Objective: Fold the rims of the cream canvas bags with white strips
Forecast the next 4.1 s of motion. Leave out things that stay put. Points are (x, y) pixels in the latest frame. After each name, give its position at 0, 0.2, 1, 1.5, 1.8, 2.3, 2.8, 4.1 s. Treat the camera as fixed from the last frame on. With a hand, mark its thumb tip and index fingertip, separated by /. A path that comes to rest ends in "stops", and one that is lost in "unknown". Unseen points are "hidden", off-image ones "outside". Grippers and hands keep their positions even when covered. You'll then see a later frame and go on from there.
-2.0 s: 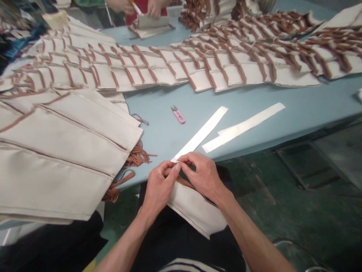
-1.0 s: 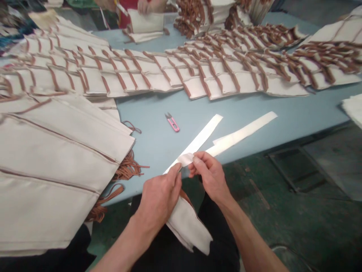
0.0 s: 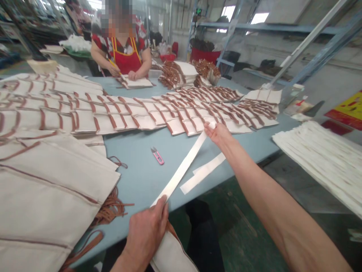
cream canvas bag with brown lining: (173, 255) (173, 252) outside outside hidden outside outside outside
white adhesive strip: (184, 166) (195, 143) (201, 156) hidden outside outside outside outside
left hand: (161, 208)/(164, 199) (161, 208)/(164, 200) (160, 214)/(163, 213) (164, 242)/(158, 205) outside outside/(126, 265) outside (101, 254)/(99, 237)
right hand: (211, 116)/(209, 118) (214, 112)/(213, 115) (208, 110)/(219, 130) unknown

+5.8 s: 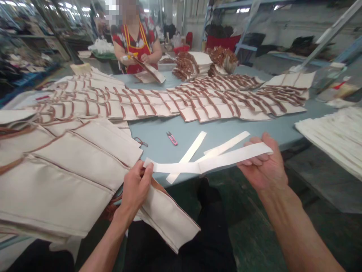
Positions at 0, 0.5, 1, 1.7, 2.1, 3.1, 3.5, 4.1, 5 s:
cream canvas bag with brown lining: (165, 215) (163, 202) (159, 202) (179, 232) (182, 259) (178, 229) (193, 248) (191, 262) (178, 233)
white adhesive strip: (235, 156) (291, 164) (283, 200) (211, 221) (204, 243) (186, 233) (197, 208) (196, 226) (197, 227)
left hand: (151, 165)/(148, 176) (156, 161)/(151, 162) (151, 161)/(142, 160) (212, 266)/(220, 220) (193, 229)/(207, 232) (208, 249)/(217, 235) (183, 245)/(177, 258) outside (187, 225)/(192, 225)
right hand: (256, 127)/(263, 152) (316, 141)/(324, 169) (289, 175)/(304, 204) (231, 190)/(243, 228) unknown

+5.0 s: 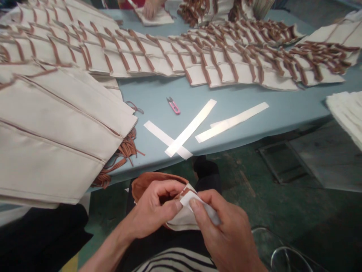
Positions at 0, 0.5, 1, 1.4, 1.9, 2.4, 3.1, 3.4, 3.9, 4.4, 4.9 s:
cream canvas bag with brown lining: (175, 210) (171, 211) (168, 209) (166, 212) (165, 216) (172, 241) (159, 257) (161, 230) (160, 225) (157, 226) (162, 232)
white adhesive strip: (198, 205) (194, 202) (192, 201) (183, 212) (200, 247) (206, 254) outside outside (167, 264) (158, 261) outside
left hand: (187, 204)/(192, 202) (182, 203)/(185, 198) (177, 189)/(179, 201) (172, 193)/(171, 211) (175, 215)/(175, 231) (186, 225)/(168, 242) (170, 252)/(164, 265) (151, 235)/(145, 248) (146, 243)/(165, 238) (141, 241)/(161, 234) (151, 243)/(164, 252)
right hand: (195, 199)/(193, 208) (189, 194)/(188, 204) (184, 194)/(186, 204) (179, 196)/(185, 199) (169, 208)/(185, 213) (186, 221)/(189, 219) outside/(141, 212) (155, 242)/(188, 232) (159, 247)/(183, 237) (157, 232)/(177, 237) (165, 234)/(186, 251)

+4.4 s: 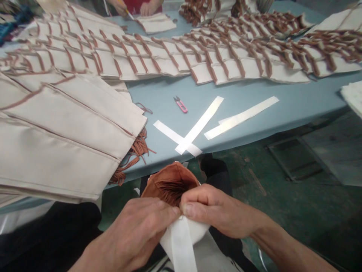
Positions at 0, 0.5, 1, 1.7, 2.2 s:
cream canvas bag with brown lining: (178, 215) (183, 220) (181, 223) (188, 217) (189, 220)
white adhesive strip: (183, 246) (190, 257) (199, 255) (204, 255) (212, 264)
left hand: (166, 227)/(183, 222) (175, 229)/(187, 239) (183, 223)/(194, 224) (188, 227)/(184, 242) (203, 241)/(186, 253)
right hand: (180, 220)/(197, 226) (187, 222)/(207, 239) (193, 227)/(203, 232) (205, 222)/(206, 236) (205, 232)/(211, 240)

